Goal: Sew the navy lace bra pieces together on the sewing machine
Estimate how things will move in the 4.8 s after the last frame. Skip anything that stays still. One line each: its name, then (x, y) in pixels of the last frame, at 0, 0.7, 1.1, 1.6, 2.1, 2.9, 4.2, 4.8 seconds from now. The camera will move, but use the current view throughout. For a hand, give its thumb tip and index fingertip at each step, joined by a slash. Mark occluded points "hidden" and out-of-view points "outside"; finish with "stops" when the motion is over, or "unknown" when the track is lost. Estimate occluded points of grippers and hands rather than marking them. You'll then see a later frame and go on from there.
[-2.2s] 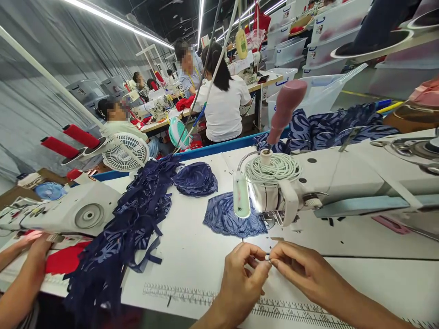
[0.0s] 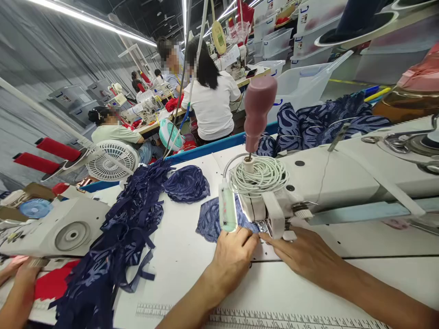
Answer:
left hand: (243, 242)/(258, 241) (239, 242)/(258, 238) (239, 241)/(257, 237) (247, 239)/(258, 237) (243, 233)/(254, 232) (241, 231)/(253, 230) (235, 234)/(255, 233) (236, 236)/(257, 229)
right hand: (282, 238)/(264, 236) (283, 238)/(263, 232) (283, 238)/(261, 231) (293, 234)/(294, 247) (294, 240)/(294, 248) (296, 243)/(295, 250) (292, 227)/(278, 225) (291, 231)/(278, 229)

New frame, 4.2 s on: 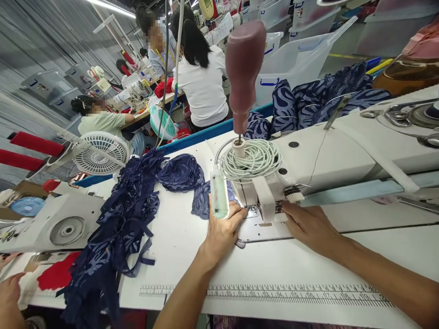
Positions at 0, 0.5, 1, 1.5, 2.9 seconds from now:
navy lace bra cup: (206, 200) (206, 200) (205, 200) (201, 219) (226, 277)
left hand: (230, 219)/(249, 216) (231, 220)/(250, 213) (229, 217)/(245, 211) (219, 220)/(227, 218) (215, 263)/(220, 263)
right hand: (284, 209)/(270, 208) (283, 212)/(270, 212) (280, 213)/(278, 220) (274, 221)/(271, 226) (223, 253)/(231, 262)

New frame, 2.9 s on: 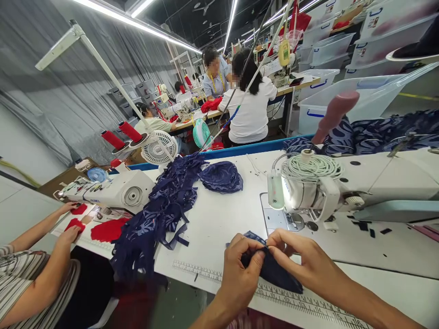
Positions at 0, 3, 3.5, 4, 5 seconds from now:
navy lace bra cup: (271, 265) hidden hidden (280, 263) (311, 286)
navy lace bra cup: (222, 176) (225, 190) (210, 214) (242, 288) (280, 300)
left hand: (259, 252)/(265, 253) (222, 177)/(218, 174) (216, 192)/(211, 198) (257, 253)/(252, 255) (289, 261)/(286, 266)

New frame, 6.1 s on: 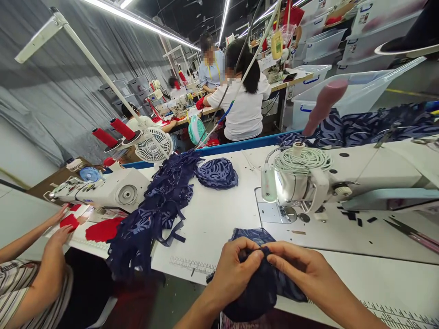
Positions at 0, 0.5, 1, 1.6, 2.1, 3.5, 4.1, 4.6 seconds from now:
navy lace bra cup: (283, 272) (253, 271) hidden hidden hidden hidden hidden hidden
navy lace bra cup: (252, 292) (258, 290) (272, 263) (274, 255) (274, 257) (276, 249) (274, 249) (271, 251)
left hand: (262, 252)/(262, 259) (240, 260)/(246, 265) (277, 220)/(278, 221) (278, 220)/(278, 221) unknown
right hand: (267, 255)/(260, 253) (255, 261)/(256, 273) (291, 224)/(292, 230) (304, 236)/(287, 227) (304, 233)/(289, 229) (306, 226)/(294, 222) unknown

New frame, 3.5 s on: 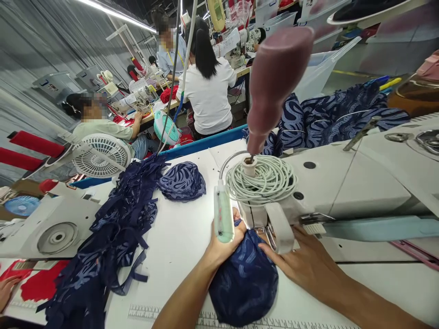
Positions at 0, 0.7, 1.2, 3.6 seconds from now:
navy lace bra cup: (244, 279) (243, 275) (240, 275) (246, 323)
left hand: (247, 221)/(240, 222) (248, 222)/(239, 224) (247, 226)/(242, 227) (194, 316)/(216, 288)

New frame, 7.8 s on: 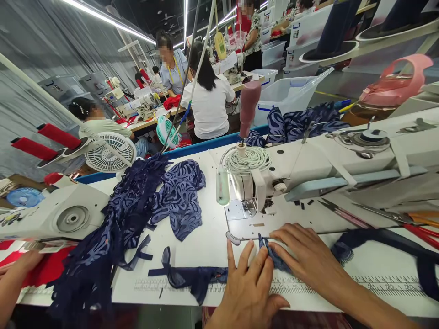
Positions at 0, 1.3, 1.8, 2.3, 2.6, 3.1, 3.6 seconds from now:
long navy lace bra band: (269, 254) (262, 247) stops
left hand: (284, 294)/(270, 256) (279, 286)/(266, 245) (282, 284)/(266, 247) (283, 284)/(266, 247) (280, 279)/(266, 246) (279, 280)/(267, 247) (247, 248)/(258, 251)
right hand: (276, 239)/(271, 237) (284, 252)/(269, 248) (283, 256)/(267, 246) (280, 257)/(266, 246) (279, 256)/(264, 244) (279, 254)/(265, 246) (284, 250)/(270, 246)

